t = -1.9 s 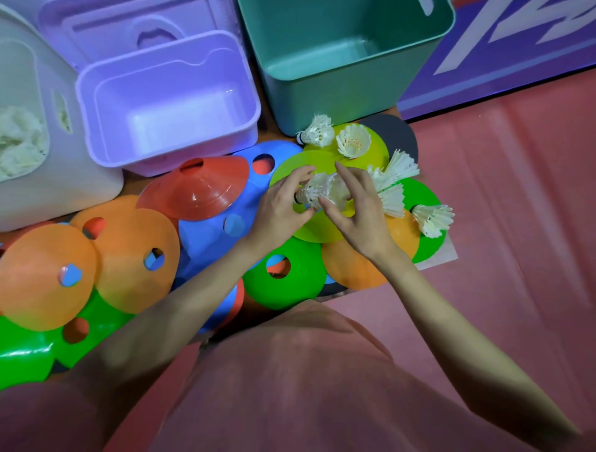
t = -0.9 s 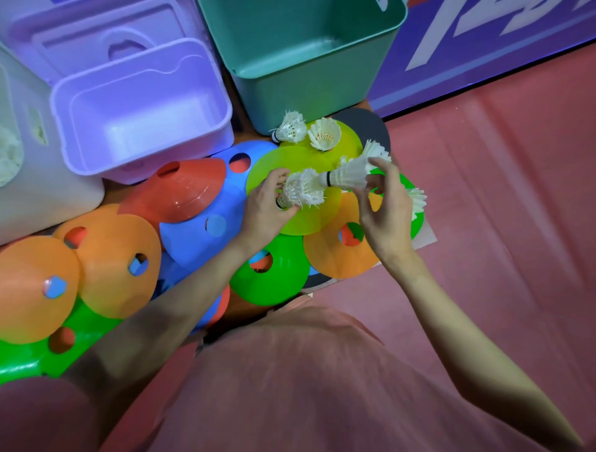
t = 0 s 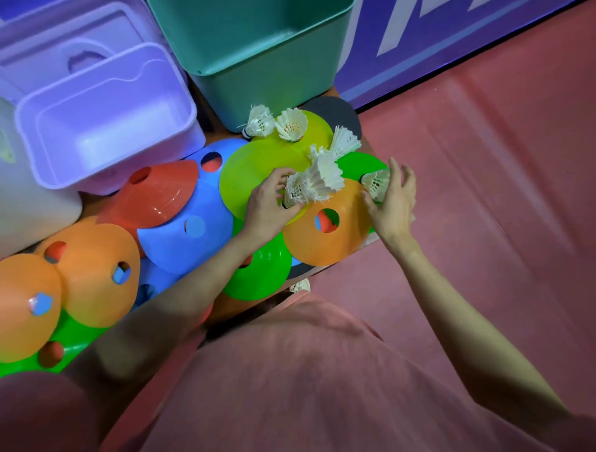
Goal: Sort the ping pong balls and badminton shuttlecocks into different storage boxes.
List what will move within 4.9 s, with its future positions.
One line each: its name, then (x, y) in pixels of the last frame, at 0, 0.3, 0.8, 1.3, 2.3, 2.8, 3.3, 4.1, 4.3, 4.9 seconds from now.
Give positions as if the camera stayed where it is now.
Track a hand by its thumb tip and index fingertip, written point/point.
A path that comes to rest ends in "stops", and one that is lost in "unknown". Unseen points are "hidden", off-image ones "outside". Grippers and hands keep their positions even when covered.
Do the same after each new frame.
nested white shuttlecock stack: (303, 187) (287, 179) (167, 179) outside outside outside outside hidden hidden hidden
white feather shuttlecock: (322, 175) (306, 168) (172, 167) outside hidden hidden hidden hidden hidden hidden
white feather shuttlecock: (376, 185) (374, 180) (196, 153) outside outside outside outside hidden hidden hidden
left hand: (306, 202)/(295, 174) (292, 193)/(279, 166) (175, 203)/(152, 176) outside outside outside outside (62, 172)/(59, 136) (149, 174)/(150, 143) (254, 136)/(242, 107)
right hand: (364, 192)/(392, 160) (367, 188)/(383, 157) (201, 160)/(208, 118) outside outside outside outside (158, 162)/(164, 130) (239, 164)/(243, 131) (286, 141)/(294, 92)

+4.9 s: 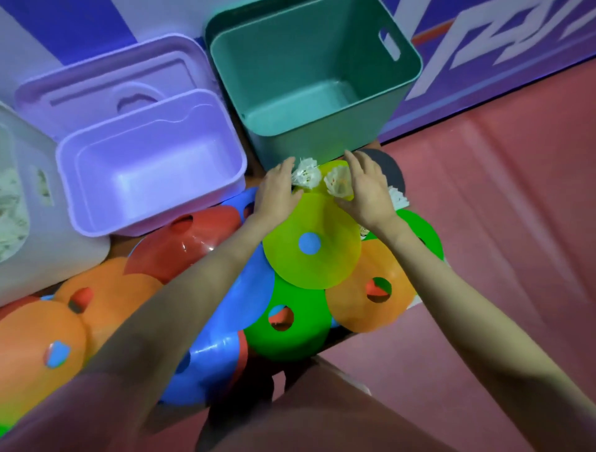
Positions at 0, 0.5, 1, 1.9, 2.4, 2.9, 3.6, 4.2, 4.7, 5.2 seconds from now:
white feather shuttlecock: (304, 173) (308, 178) (309, 181) (319, 199) (309, 208) (310, 213) (286, 214) (132, 282) outside outside
white feather shuttlecock: (338, 182) (339, 177) (332, 174) (336, 194) (327, 203) (324, 207) (298, 204) (145, 270) outside outside
white feather shuttlecock: (397, 199) (397, 199) (397, 199) (385, 201) (377, 174) (334, 191) (304, 181) (168, 242) outside outside
white feather shuttlecock: (365, 231) (365, 231) (365, 231) (365, 231) (365, 231) (365, 231) (375, 213) (133, 266) outside outside
left hand: (301, 190)/(291, 160) (304, 190)/(298, 174) (313, 197)/(304, 172) (327, 215)/(316, 192) (318, 224)/(309, 199) (319, 228)/(308, 203) (303, 229)/(282, 204) (135, 305)/(115, 274) outside outside
right hand: (336, 199)/(349, 152) (336, 189)/(345, 154) (323, 189)/(335, 154) (400, 205)/(398, 191) (402, 190)/(396, 186) (359, 206)/(360, 186) (379, 216)/(379, 198) (151, 270)/(151, 245) outside outside

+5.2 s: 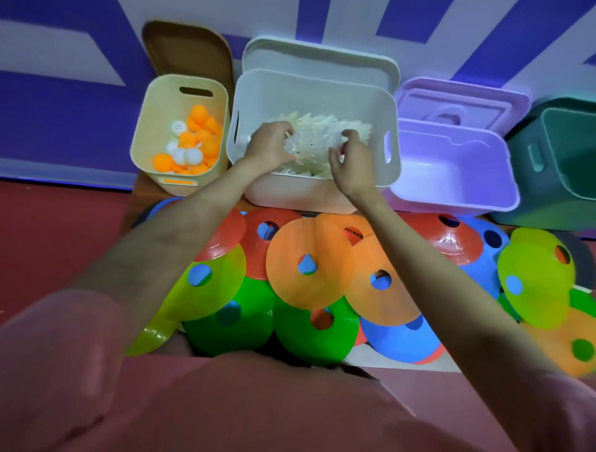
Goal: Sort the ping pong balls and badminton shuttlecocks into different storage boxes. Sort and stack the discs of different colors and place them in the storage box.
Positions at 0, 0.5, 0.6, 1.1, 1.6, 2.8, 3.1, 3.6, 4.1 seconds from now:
orange disc cone: (309, 263) (309, 263) (309, 263) (311, 264) (351, 269) (377, 276) (336, 285) (187, 274) (124, 285)
orange disc cone: (382, 281) (382, 281) (382, 281) (382, 281) (382, 281) (318, 271) hidden hidden hidden
red disc cone: (220, 235) (220, 235) (220, 235) (220, 235) (220, 235) (220, 235) (220, 235) (220, 235) (189, 224)
left hand: (294, 160)/(290, 136) (288, 167)/(287, 153) (281, 198)/(283, 188) (277, 283)/(266, 265) (305, 277)/(288, 269) (295, 279)/(299, 270) (298, 287)/(295, 275) (131, 309)/(139, 296) (51, 315)/(68, 301)
right hand: (335, 147)/(343, 137) (345, 183)/(346, 167) (354, 211)/(354, 196) (355, 271)/(356, 271) (399, 282)/(399, 285) (430, 277)/(425, 282) (385, 272)/(380, 272) (279, 263)/(276, 233) (208, 254)/(197, 216)

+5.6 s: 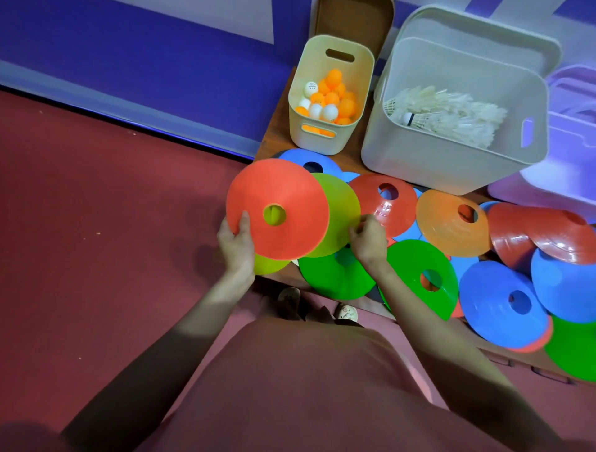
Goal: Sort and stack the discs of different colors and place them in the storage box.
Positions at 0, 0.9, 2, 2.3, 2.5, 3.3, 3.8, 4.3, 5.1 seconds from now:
red disc cone: (277, 209) (278, 168) hidden hidden hidden hidden hidden hidden hidden
yellow disc cone: (326, 214) (301, 214) (291, 202) (259, 193) hidden hidden hidden hidden hidden
red disc cone: (384, 203) (384, 203) (357, 177) (307, 201) (283, 205) (247, 197) (274, 191) (336, 170) hidden
blue disc cone: (310, 165) (310, 165) (310, 165) (310, 165) (310, 165) (303, 172) (346, 167) (376, 211) (589, 193)
left hand: (244, 210)/(243, 208) (262, 208)/(266, 208) (254, 200)/(264, 211) (252, 201)/(262, 205) (248, 204)/(253, 205) (209, 208)/(214, 205) (237, 196)/(241, 197) (324, 184)/(328, 198) (549, 159)/(557, 179)
right hand: (354, 225)/(360, 226) (347, 213)/(344, 212) (386, 181)/(371, 174) (346, 187)/(349, 207) (317, 195)/(331, 210) (299, 206)/(313, 161) (357, 174)/(366, 155) (425, 206)/(421, 223) outside

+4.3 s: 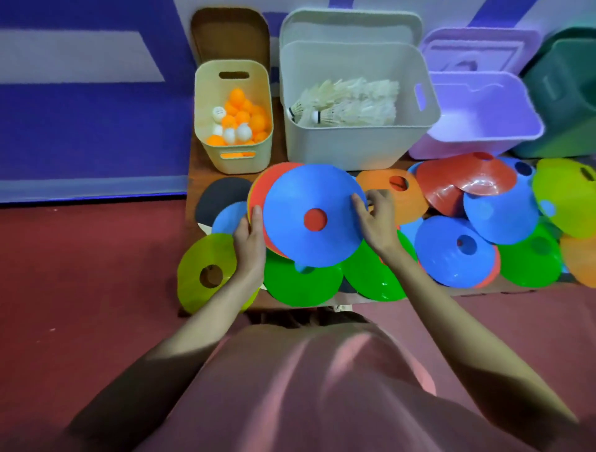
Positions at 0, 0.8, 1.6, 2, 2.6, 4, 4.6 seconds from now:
blue disc cone: (315, 215) (504, 128) (469, 111) (455, 117) stops
yellow disc cone: (214, 274) (214, 274) (214, 274) (214, 274) (214, 274) (237, 233) (275, 234)
green disc cone: (303, 280) (303, 280) (303, 280) (303, 280) (303, 280) (324, 207) (318, 218)
left hand: (257, 208)/(266, 220) (442, 117)/(454, 133) (445, 108)/(435, 107) (464, 120)/(463, 115) (310, 214)/(312, 208) (264, 254)/(219, 230) (270, 221)/(284, 225)
right hand: (355, 196)/(358, 211) (533, 132)/(518, 137) (500, 121)/(496, 112) (480, 136)/(478, 121) (358, 239)/(347, 221) (330, 223)/(335, 191) (364, 216)/(365, 214)

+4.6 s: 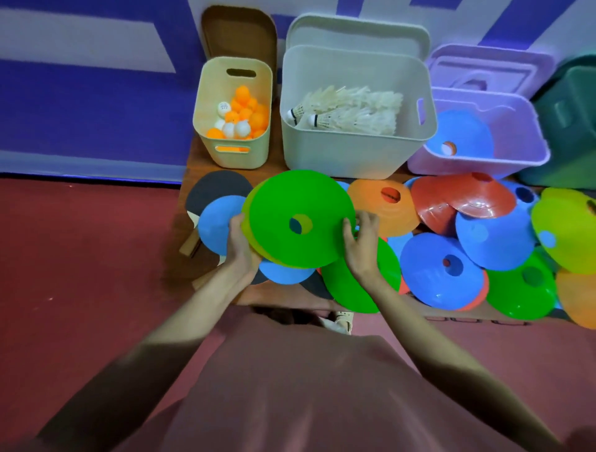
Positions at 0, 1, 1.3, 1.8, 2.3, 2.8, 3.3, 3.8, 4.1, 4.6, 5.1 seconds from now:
green disc cone: (302, 219) (282, 244) (275, 241) (284, 234) hidden hidden hidden hidden hidden hidden hidden
green disc cone: (363, 277) (363, 269) (355, 244) (323, 221) (331, 224) (316, 213) (305, 209) (307, 198) hidden hidden hidden
orange disc cone: (383, 206) (383, 206) (383, 206) (383, 206) (383, 206) (382, 204) (368, 185) (346, 222) (355, 231) (364, 237) (343, 227)
blue disc cone: (441, 271) (441, 271) (441, 271) (441, 271) (441, 271) (441, 271) (441, 271) (441, 271) (441, 271) (440, 270) (415, 217)
left hand: (250, 216)/(262, 220) (239, 234)/(256, 229) (235, 231)/(251, 228) (268, 213)/(285, 212) (292, 203)/(314, 205) (279, 196)/(294, 196) (271, 193)/(287, 193) (301, 198)/(322, 204) (325, 201)/(340, 207) (340, 203)/(348, 214) (321, 199)/(333, 206)
right hand: (345, 222)/(348, 220) (332, 289)/(356, 263) (323, 268)/(373, 239) (365, 215)/(341, 220) (374, 218)/(377, 205) (362, 224)/(383, 192) (400, 190)/(385, 178) (382, 227)/(390, 217) (399, 234)/(404, 228) (402, 277)/(434, 255) (452, 223)/(432, 214)

